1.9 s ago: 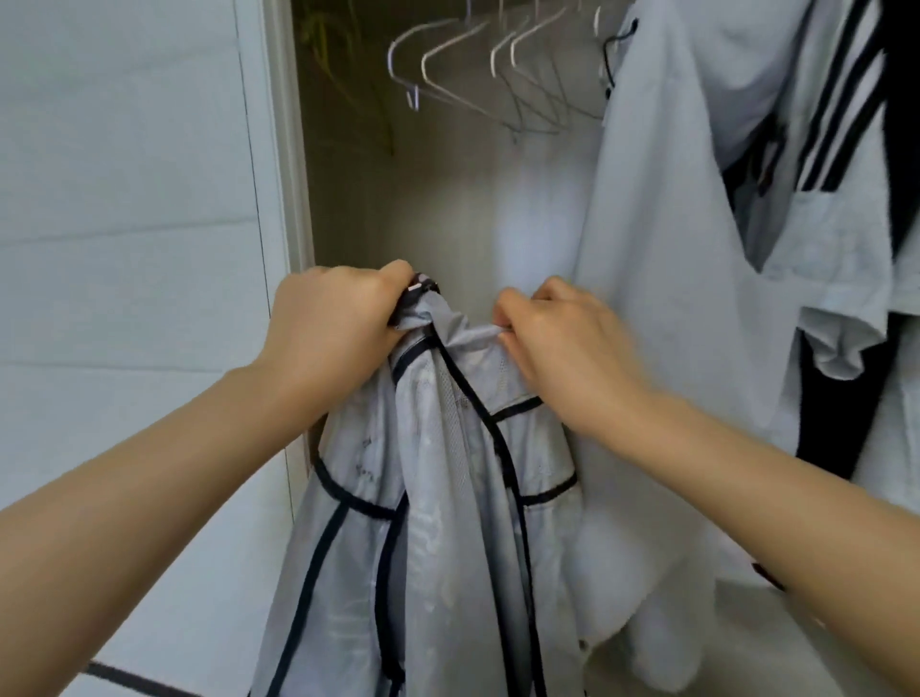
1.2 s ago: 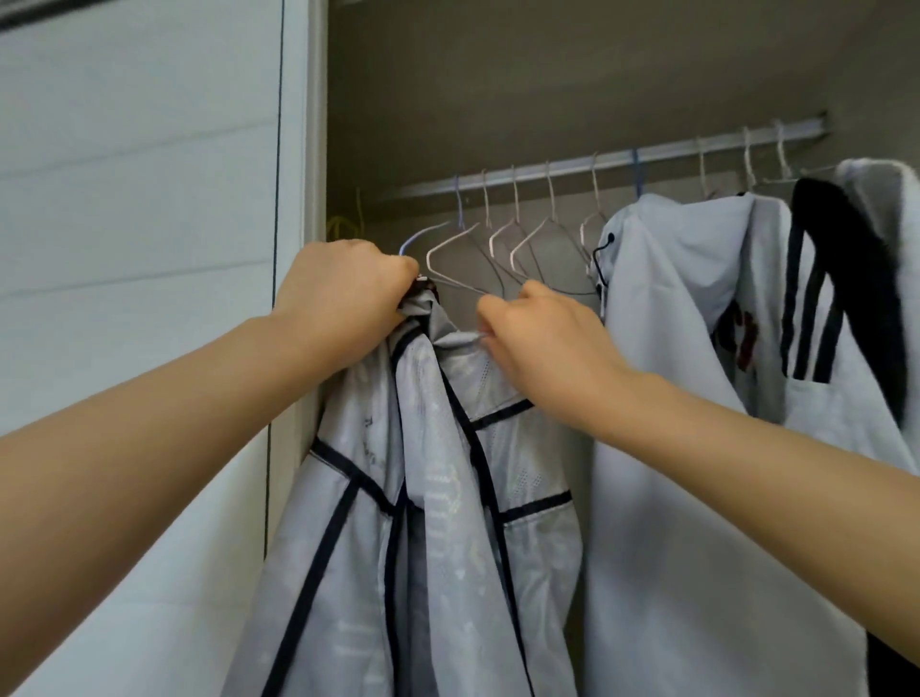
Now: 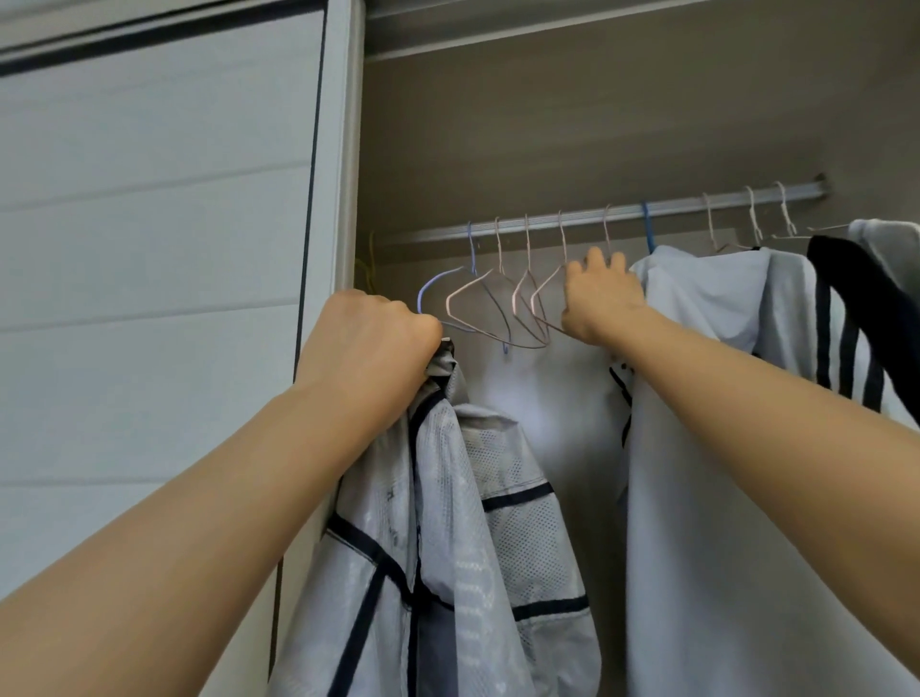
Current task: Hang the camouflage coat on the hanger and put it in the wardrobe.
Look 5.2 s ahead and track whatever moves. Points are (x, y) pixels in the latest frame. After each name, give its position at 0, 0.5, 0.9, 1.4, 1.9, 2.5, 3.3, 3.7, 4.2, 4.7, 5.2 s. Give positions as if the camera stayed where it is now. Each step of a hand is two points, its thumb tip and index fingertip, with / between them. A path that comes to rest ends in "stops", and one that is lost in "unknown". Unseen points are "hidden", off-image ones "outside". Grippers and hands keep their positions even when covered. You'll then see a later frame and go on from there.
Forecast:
camouflage coat with grey lining: (443, 532) (444, 526) (444, 528) (447, 521) (449, 538) (430, 596) outside outside hidden hidden hidden
pink wire hanger: (608, 262) (612, 263) (608, 256) (608, 245) (625, 288) (607, 431) (717, 424) outside hidden hidden hidden
left hand: (372, 368)/(385, 358) (371, 376)/(388, 362) (367, 377)/(389, 364) (366, 375)/(393, 358) (371, 374)/(386, 366) (406, 342)/(403, 357) (562, 411)/(543, 420) (470, 521)/(502, 554) unknown
right hand: (575, 309)/(580, 277) (615, 302)/(614, 286) (623, 285)/(614, 288) (617, 282)/(611, 283) (617, 328)/(634, 311) (605, 385)/(602, 383) (744, 348)/(740, 370) (852, 387)/(901, 428) outside unknown

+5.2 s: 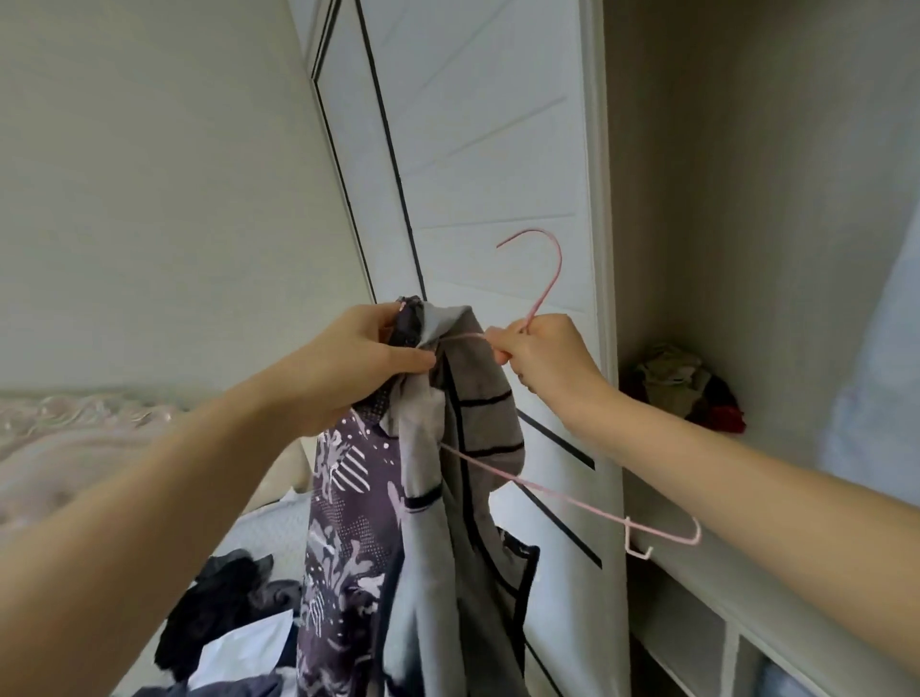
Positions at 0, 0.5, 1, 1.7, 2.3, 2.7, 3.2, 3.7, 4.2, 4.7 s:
camouflage coat with grey lining: (410, 510) (459, 504) (474, 496) (391, 494) (366, 476) (357, 504) (389, 503) (425, 489) (423, 486) (397, 465)
pink wire hanger: (517, 410) (535, 410) (533, 399) (444, 333) (366, 267) (354, 320) (346, 375) (354, 369) (378, 405) (357, 375)
left hand: (432, 361)/(448, 339) (495, 361)/(464, 384) (487, 362)/(470, 353) (383, 299)/(366, 323) (300, 248)/(280, 284) (282, 289)/(270, 318) (288, 336)/(282, 351) (300, 332)/(310, 349) (320, 364)/(302, 377) (288, 345)/(286, 364)
right hand: (491, 331)/(502, 365) (513, 319)/(524, 361) (506, 331)/(517, 374) (495, 427)/(491, 431) (481, 508)/(509, 506) (506, 437)/(499, 445) (533, 332)/(525, 340) (566, 284)/(566, 302) (567, 237)/(563, 253) (483, 325)/(478, 330)

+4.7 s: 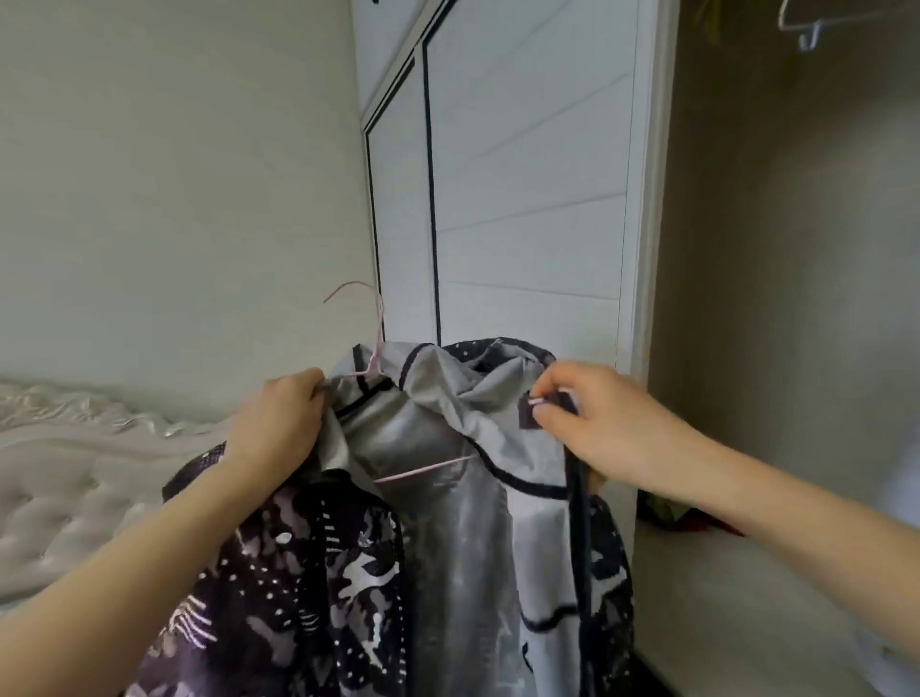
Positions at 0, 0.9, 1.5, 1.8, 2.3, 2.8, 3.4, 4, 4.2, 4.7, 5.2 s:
camouflage coat with grey lining: (417, 532) (429, 546) (449, 605) (477, 609) (516, 605) (505, 601) (496, 584) (460, 581) (476, 581) (477, 563) (514, 555)
pink wire hanger: (381, 424) (436, 425) (444, 505) (451, 495) (492, 527) (505, 491) (485, 470) (479, 458) (495, 458) (475, 431) (511, 434)
left hand: (319, 384)/(312, 403) (377, 389)/(371, 402) (405, 456)/(405, 453) (334, 470)/(346, 448) (312, 444)/(327, 443) (342, 534)/(340, 505) (428, 539)/(376, 546) (421, 426)/(400, 446) (456, 442)/(428, 462) (411, 397)/(407, 425) (461, 398)/(445, 421)
right hand: (532, 400)/(526, 404) (513, 406)/(519, 435) (462, 482)/(457, 497) (474, 458)/(464, 475) (506, 472)/(528, 496) (530, 436)/(544, 454) (512, 420)/(517, 435) (487, 385)/(501, 424) (493, 353)/(474, 374) (543, 391)/(541, 368) (592, 404)/(582, 426)

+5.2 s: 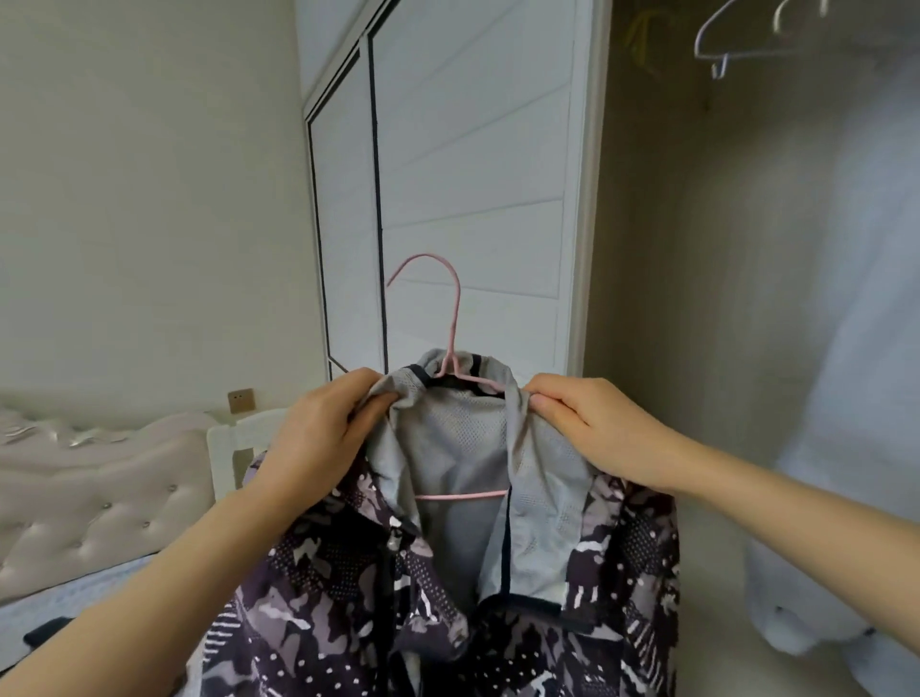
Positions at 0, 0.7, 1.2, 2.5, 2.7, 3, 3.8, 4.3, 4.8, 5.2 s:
camouflage coat with grey lining: (453, 546) (624, 537) (798, 475) (701, 336) (683, 328) (707, 301) (824, 286) outside outside outside
pink wire hanger: (451, 428) (641, 415) (803, 320) (739, 173) (719, 171) (722, 147) (852, 114) outside outside outside
left hand: (402, 394)/(385, 417) (522, 366)/(513, 393) (639, 286)/(639, 313) (755, 214)/(740, 219) (741, 199)/(735, 204) (760, 183)/(760, 196) (881, 162)/(835, 180) outside outside outside
right hand: (528, 397)/(519, 419) (667, 381)/(645, 380) (854, 283)/(827, 276) (752, 160)/(763, 152) (743, 156)/(750, 152) (848, 9)/(846, 50) outside outside outside outside

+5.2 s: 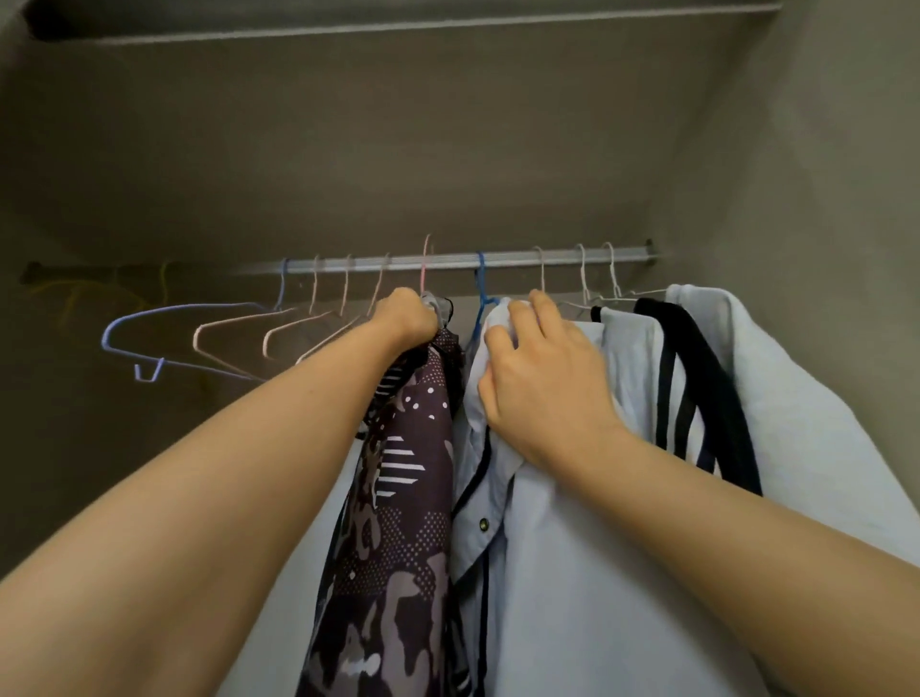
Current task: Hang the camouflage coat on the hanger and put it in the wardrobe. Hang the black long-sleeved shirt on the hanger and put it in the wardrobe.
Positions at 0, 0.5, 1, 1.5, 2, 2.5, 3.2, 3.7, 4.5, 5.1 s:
camouflage coat with grey lining: (395, 510) (421, 540) (409, 594) outside outside outside hidden hidden hidden hidden
pink wire hanger: (423, 316) (432, 323) (406, 312) (406, 305) hidden hidden hidden hidden hidden hidden
left hand: (427, 309)/(416, 322) (463, 325)/(442, 338) (445, 315)/(442, 326) (341, 561)/(353, 520) unknown
right hand: (494, 365)/(512, 358) (505, 381)/(521, 356) (496, 393)/(500, 352) (478, 552)/(477, 458) outside unknown

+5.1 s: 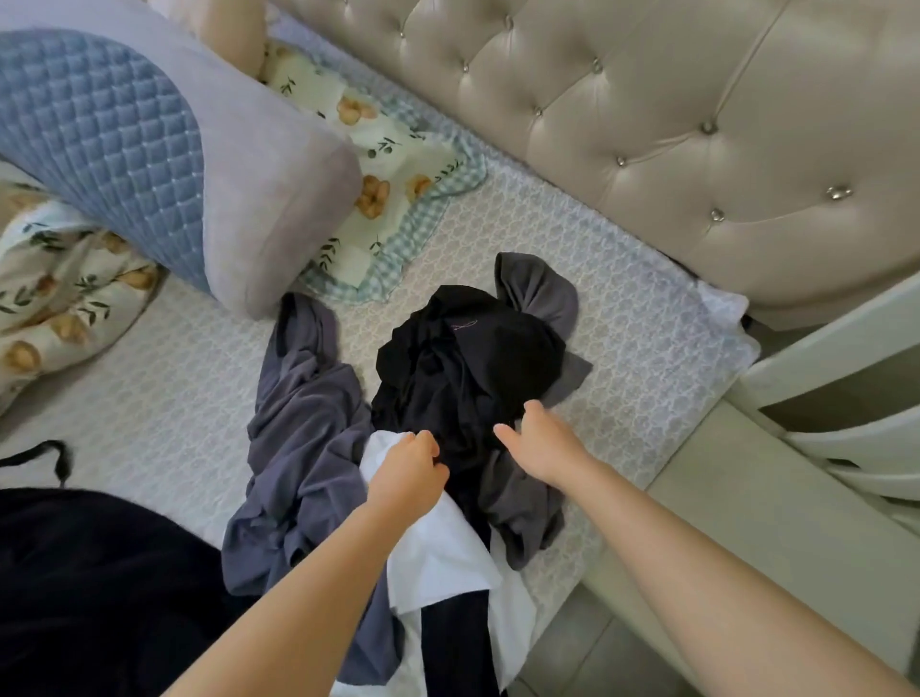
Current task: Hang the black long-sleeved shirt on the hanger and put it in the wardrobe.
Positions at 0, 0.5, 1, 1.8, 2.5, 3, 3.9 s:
black long-sleeved shirt: (463, 366) (461, 366) (479, 364) outside hidden hidden hidden
left hand: (434, 460)/(431, 450) (446, 447)/(445, 445) (436, 399)/(438, 405) unknown
right hand: (500, 421)/(526, 406) (502, 400)/(508, 416) (609, 304)/(614, 334) unknown

